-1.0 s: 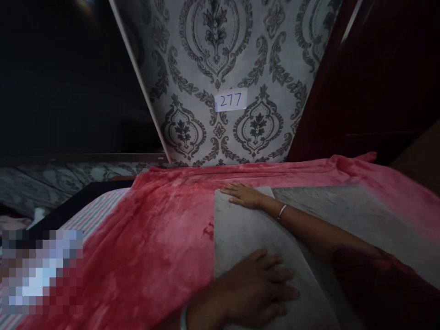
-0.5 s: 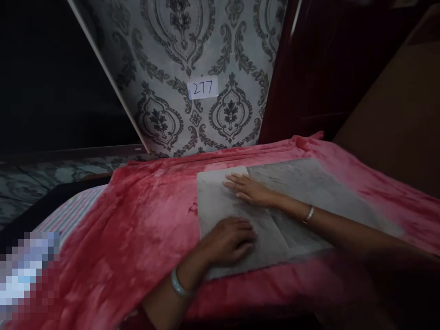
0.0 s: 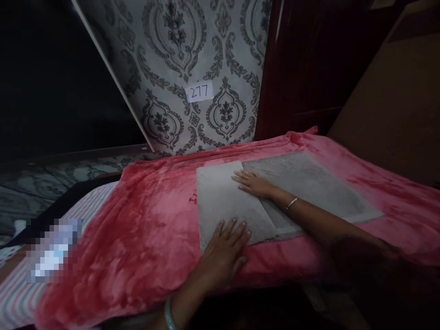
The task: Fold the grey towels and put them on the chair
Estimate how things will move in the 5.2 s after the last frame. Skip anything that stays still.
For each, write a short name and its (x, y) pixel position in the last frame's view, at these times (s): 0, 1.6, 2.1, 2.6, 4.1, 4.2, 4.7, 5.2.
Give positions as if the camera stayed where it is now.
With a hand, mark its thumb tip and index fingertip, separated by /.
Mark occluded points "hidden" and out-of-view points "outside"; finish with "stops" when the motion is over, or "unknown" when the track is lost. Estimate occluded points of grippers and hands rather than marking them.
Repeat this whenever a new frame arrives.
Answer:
grey towel: (274, 199) (274, 199) (274, 199) (274, 199) (259, 199) (255, 204) (243, 203) (247, 201)
right hand: (237, 189)/(230, 180) (205, 172)/(203, 165) (254, 164)/(255, 157) (267, 180)/(265, 170) (326, 169)/(321, 173) (271, 171)/(266, 171) (231, 226)/(221, 210) (233, 225)/(221, 218)

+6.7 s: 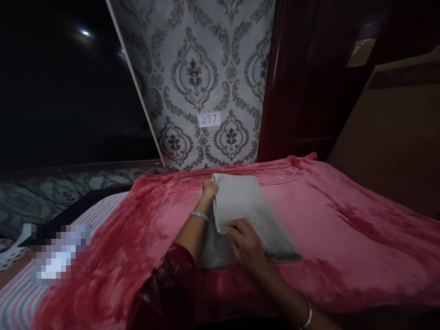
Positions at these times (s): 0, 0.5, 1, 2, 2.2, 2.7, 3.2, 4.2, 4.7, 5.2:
right hand: (228, 235)/(218, 233) (217, 248)/(210, 248) (210, 245)/(205, 246) (213, 253)/(207, 253) (213, 257)/(208, 257) (220, 245)/(213, 234) (221, 258)/(207, 238) (237, 258)/(221, 239) stops

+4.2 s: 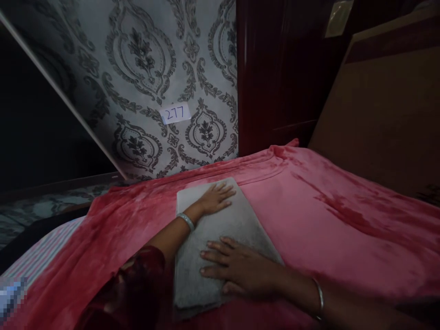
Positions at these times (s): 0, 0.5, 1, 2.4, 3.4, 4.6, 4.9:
left hand: (232, 205)/(237, 195) (225, 191)/(224, 180) (235, 194)/(237, 185) (191, 256)/(198, 237) (179, 299)/(189, 287) (209, 258)/(215, 234) (199, 210)/(198, 197)
right hand: (221, 300)/(199, 276) (220, 298)/(199, 276) (220, 300)/(199, 276) (229, 307)/(212, 277) (216, 301)/(206, 274) outside/(180, 301) outside/(177, 302)

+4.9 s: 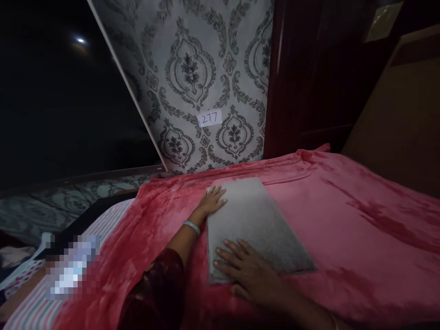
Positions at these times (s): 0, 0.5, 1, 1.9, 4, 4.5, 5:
left hand: (226, 201)/(225, 191) (220, 195)/(217, 187) (203, 242)/(222, 232) (207, 251)/(225, 244) (213, 194)/(212, 200) (230, 229)/(234, 222) (252, 286)/(266, 266)
right hand: (232, 293)/(213, 266) (230, 291)/(215, 263) (259, 264)/(245, 251) (297, 237)/(278, 228) (267, 194)/(265, 193) (262, 203)/(256, 194) (241, 241)/(227, 225)

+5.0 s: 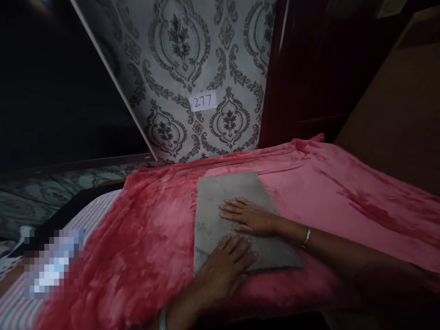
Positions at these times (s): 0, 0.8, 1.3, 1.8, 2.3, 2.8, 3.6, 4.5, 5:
left hand: (244, 275)/(258, 255) (233, 267)/(244, 263) (222, 200)/(225, 190) (221, 201)/(225, 192) (196, 200)/(198, 195) (195, 199)/(197, 195) (217, 208)/(214, 194) (206, 202)/(205, 193) (189, 193)/(197, 190)
right hand: (234, 232)/(220, 216) (239, 257)/(222, 237) (234, 217)/(227, 200) (247, 296)/(221, 279) (210, 230)/(204, 211) (204, 245)/(194, 232) (227, 188)/(226, 178) (235, 190)/(236, 177) (208, 256)/(192, 234)

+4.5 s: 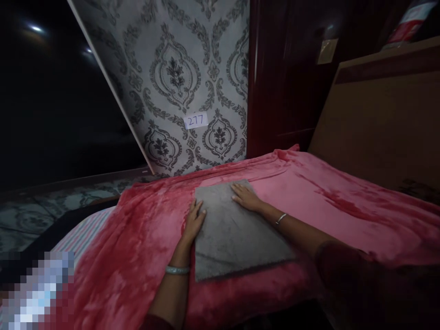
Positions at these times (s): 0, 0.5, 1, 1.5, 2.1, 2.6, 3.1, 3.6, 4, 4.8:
left hand: (205, 210)/(203, 202) (189, 202)/(195, 200) (185, 201)/(192, 200) (190, 201)/(198, 199) (211, 211)/(212, 202) (212, 211)/(212, 201) (213, 211)/(213, 202) (210, 211)/(212, 204) (209, 211)/(210, 204) (201, 209)/(204, 203)
right hand: (231, 197)/(230, 186) (211, 258)/(195, 240) (199, 209)/(197, 198) (214, 298)/(191, 274) (245, 304)/(219, 275) (244, 215)/(237, 200) (276, 275)/(255, 248) (225, 267)/(211, 241) (222, 299)/(200, 272) (214, 308)/(193, 288)

